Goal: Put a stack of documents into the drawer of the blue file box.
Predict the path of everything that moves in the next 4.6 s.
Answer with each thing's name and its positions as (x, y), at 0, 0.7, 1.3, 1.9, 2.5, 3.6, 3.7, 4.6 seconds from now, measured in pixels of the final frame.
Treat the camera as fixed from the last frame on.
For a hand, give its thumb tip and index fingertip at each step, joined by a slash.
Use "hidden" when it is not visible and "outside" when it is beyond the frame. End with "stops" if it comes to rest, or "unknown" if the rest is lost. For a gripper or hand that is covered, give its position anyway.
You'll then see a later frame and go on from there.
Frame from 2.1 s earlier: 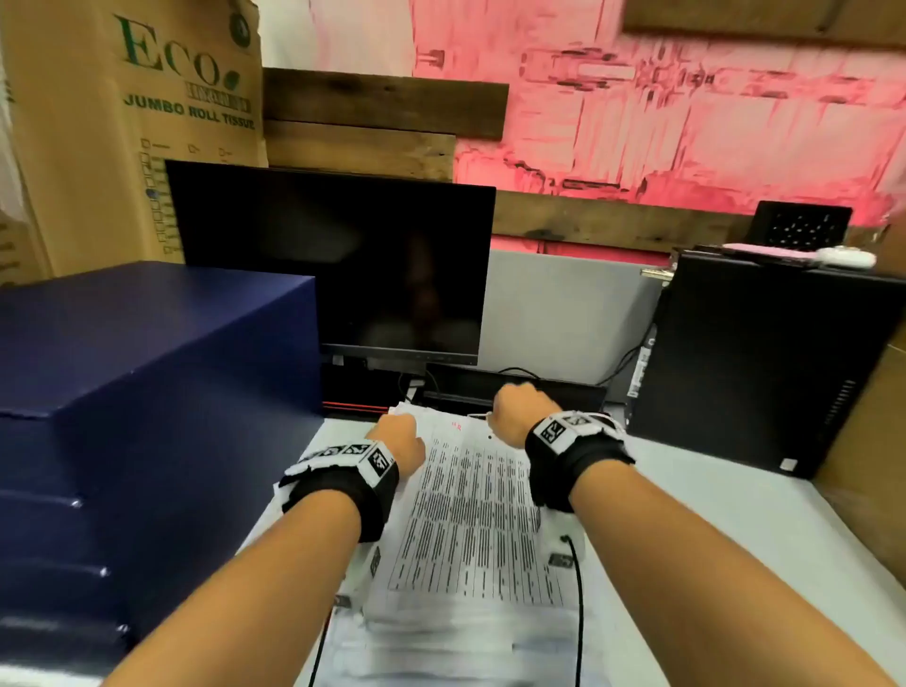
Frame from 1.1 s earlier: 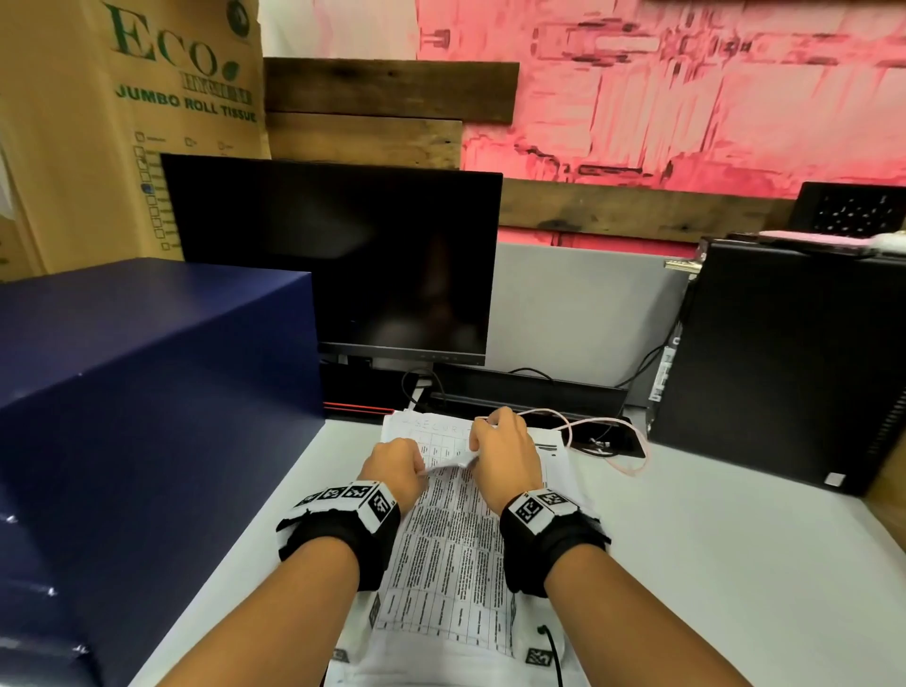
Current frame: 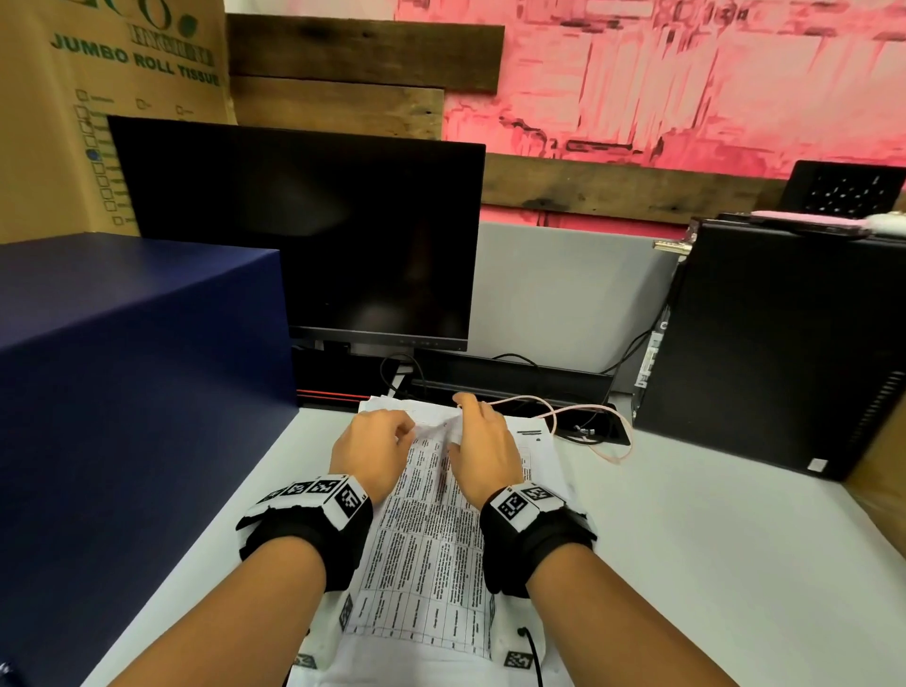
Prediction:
stack of printed documents with small red heading: (425, 545) (425, 551) (460, 543) (477, 558) (471, 544) (257, 339) (207, 361) outside
left hand: (415, 427)/(415, 433) (368, 437)/(367, 400) (381, 437)/(397, 427) (372, 406)/(357, 429) (442, 431)/(437, 424) outside outside outside
right hand: (455, 438)/(449, 407) (474, 455)/(456, 442) (504, 435)/(489, 438) (459, 453)/(474, 454) (466, 422)/(473, 395) (338, 329)/(324, 331) (291, 351)/(281, 341) outside

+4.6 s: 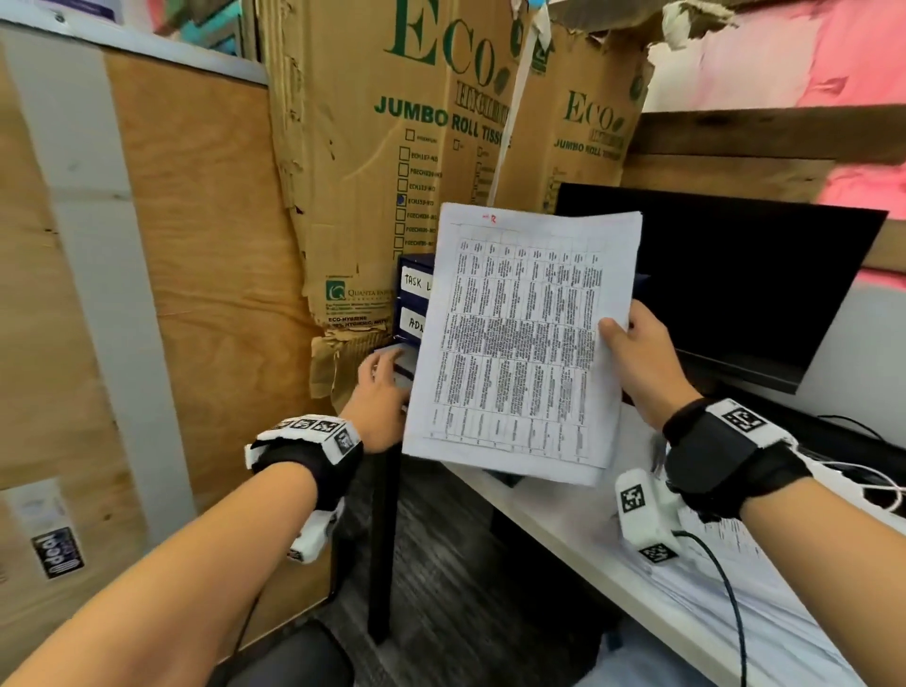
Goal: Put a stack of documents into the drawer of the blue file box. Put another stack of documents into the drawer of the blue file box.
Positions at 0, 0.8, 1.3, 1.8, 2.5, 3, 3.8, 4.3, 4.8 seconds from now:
stack of printed documents with small red heading: (521, 343) (347, 399) (409, 413) (455, 390) hidden hidden hidden hidden hidden
stack of printed documents headed Security: (750, 545) (750, 545) (750, 545) (750, 545) (750, 545) (750, 545) (846, 432) (852, 429) (849, 424)
blue drawer labelled H.R.: (403, 363) (312, 492) (326, 490) (420, 426) (508, 393) stops
left hand: (409, 421)/(416, 401) (261, 344)/(291, 375) (320, 451)/(314, 403) (416, 405)/(374, 372) (668, 360)/(649, 379) (703, 405)/(701, 412) (669, 421)/(691, 424) (687, 410)/(685, 411) (688, 417)/(694, 424)
right hand: (597, 317)/(588, 299) (445, 418)/(437, 412) (472, 387)/(485, 378) (590, 379)/(582, 388) (798, 386)/(784, 393) (792, 449)/(781, 439) (762, 456)/(745, 447) (729, 448)/(731, 450) (733, 442)/(730, 442)

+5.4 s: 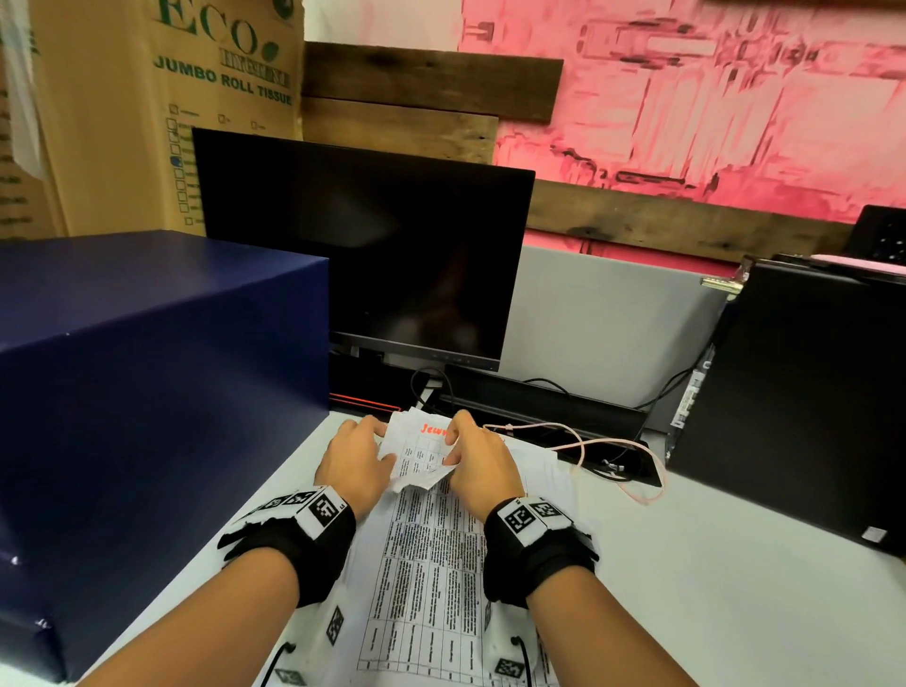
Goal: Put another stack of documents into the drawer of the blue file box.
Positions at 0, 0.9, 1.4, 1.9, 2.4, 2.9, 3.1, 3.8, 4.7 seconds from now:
stack of printed documents headed Security: (425, 559) (421, 567) (449, 505) (472, 460) (470, 483) (483, 469) (480, 471) (467, 474) hidden
left hand: (391, 447)/(386, 433) (396, 479)/(421, 474) (425, 382)/(428, 374) (381, 295)/(405, 308) (404, 303)/(416, 299) (399, 338)/(394, 323) (387, 340)/(403, 347) (407, 379)/(407, 355) outside
right hand: (464, 467)/(444, 444) (478, 467)/(446, 458) (502, 339)/(530, 311) (593, 345)/(586, 327) (580, 370)/(586, 358) (582, 374)/(599, 356) (583, 396)/(591, 377) (575, 406)/(570, 396) (349, 317)/(337, 314)

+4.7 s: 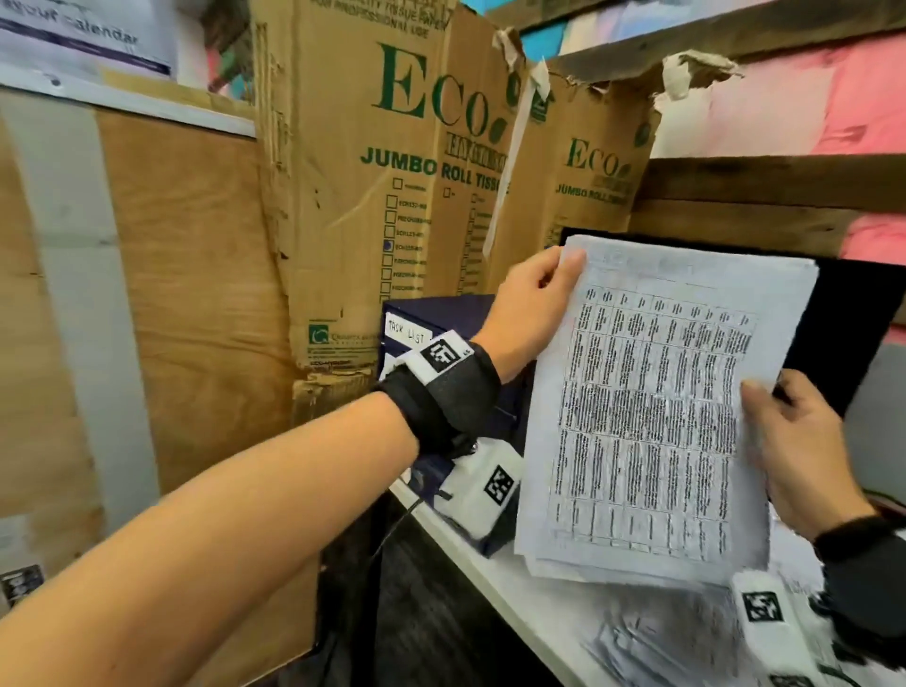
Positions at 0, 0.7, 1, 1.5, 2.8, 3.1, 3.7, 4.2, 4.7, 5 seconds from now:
stack of printed documents headed Security: (658, 414) (571, 448) (567, 472) (537, 456) (354, 457) (281, 523) (372, 501) (379, 508) (398, 498) hidden
blue drawer labelled Security: (432, 484) (432, 484) (432, 484) (419, 478) (266, 646) (266, 646) (256, 602) (264, 598) (330, 547) (415, 488)
left hand: (574, 254)/(591, 271) (403, 457)/(424, 463) (418, 483)/(430, 458) (403, 499)/(427, 467) (248, 485)/(265, 493) (193, 466)/(194, 474) (239, 480)/(225, 493) (241, 530)/(235, 528) (318, 497)/(309, 492) (398, 478)/(391, 465)
right hand: (747, 375)/(739, 371) (651, 406)/(640, 402) (643, 424)/(634, 417) (612, 416)/(603, 408) (472, 426)/(482, 403) (377, 547)/(373, 545) (429, 508)/(439, 504) (343, 557)/(373, 541) (409, 477)/(411, 477) (474, 473)/(472, 485)

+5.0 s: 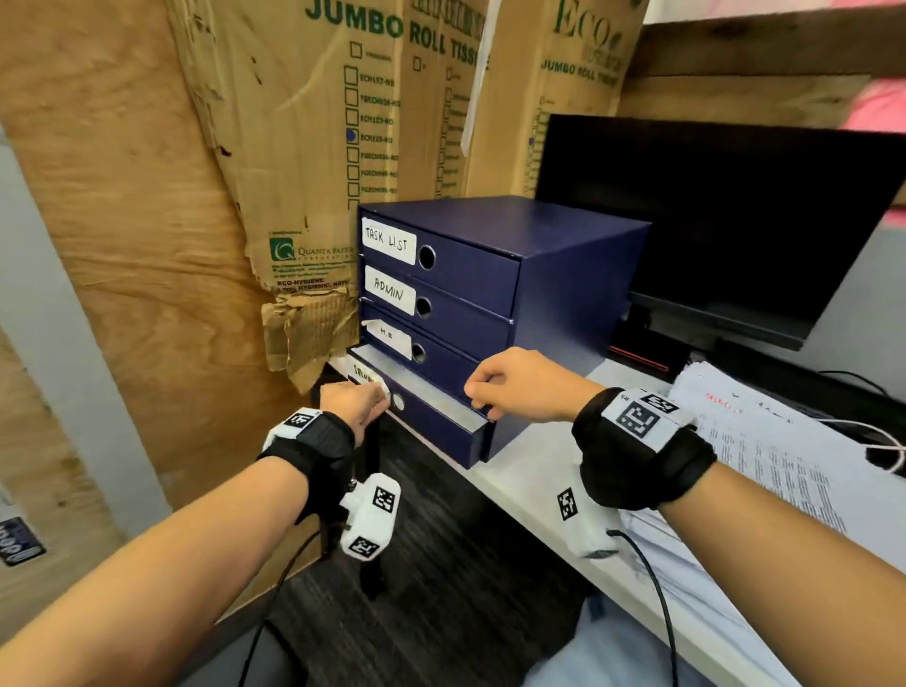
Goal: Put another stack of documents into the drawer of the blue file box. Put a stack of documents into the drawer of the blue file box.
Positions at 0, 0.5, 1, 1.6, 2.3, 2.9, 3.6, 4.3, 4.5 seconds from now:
stack of printed documents headed Task List: (772, 460) (772, 460) (772, 460) (772, 460) (743, 481) (741, 474) (747, 481) (845, 524) (783, 488)
blue drawer labelled Security: (405, 407) (416, 394) (416, 390) (416, 390) hidden hidden hidden hidden hidden
left hand: (385, 398)/(377, 386) (405, 381)/(391, 362) (668, 360)/(709, 325) (688, 369)/(689, 363) (704, 400)/(719, 388) (695, 376)/(691, 375) (673, 387)/(682, 381) (692, 387)/(686, 389) (689, 391)/(690, 385)
right hand: (469, 385)/(467, 397) (500, 396)/(506, 412) (708, 376)/(708, 394) (787, 383)/(789, 379) (749, 429)/(744, 402) (745, 422)/(739, 412) (771, 438)/(747, 434) (857, 451)/(836, 446) (764, 425)/(760, 410)

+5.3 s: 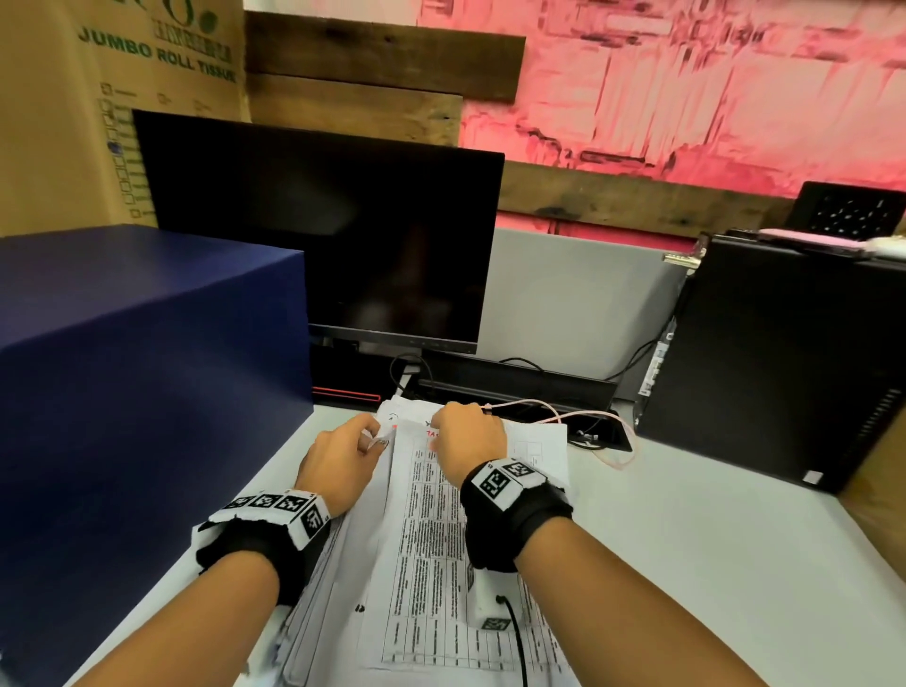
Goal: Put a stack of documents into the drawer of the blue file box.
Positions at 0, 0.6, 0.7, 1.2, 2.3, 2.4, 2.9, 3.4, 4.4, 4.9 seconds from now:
stack of printed documents headed Task List: (442, 545) (433, 560) (433, 564) (428, 565) (425, 563) (426, 562) (424, 563) (428, 558) (464, 421) (449, 433)
left hand: (385, 437)/(379, 441) (394, 430)/(387, 461) (390, 420)/(391, 454) (385, 440)/(383, 413) (396, 424)/(390, 444) (393, 427)/(395, 423) (388, 436)/(390, 439) (417, 436)/(407, 451) (381, 347)/(384, 349) (341, 387)/(361, 379)
right hand: (442, 438)/(436, 432) (441, 457)/(427, 444) (447, 461)/(431, 458) (450, 457)/(433, 451) (442, 458)/(446, 433) (440, 459)/(449, 430) (441, 460)/(442, 423) (451, 443)/(449, 431) (533, 390)/(544, 375) (538, 399)/(522, 408)

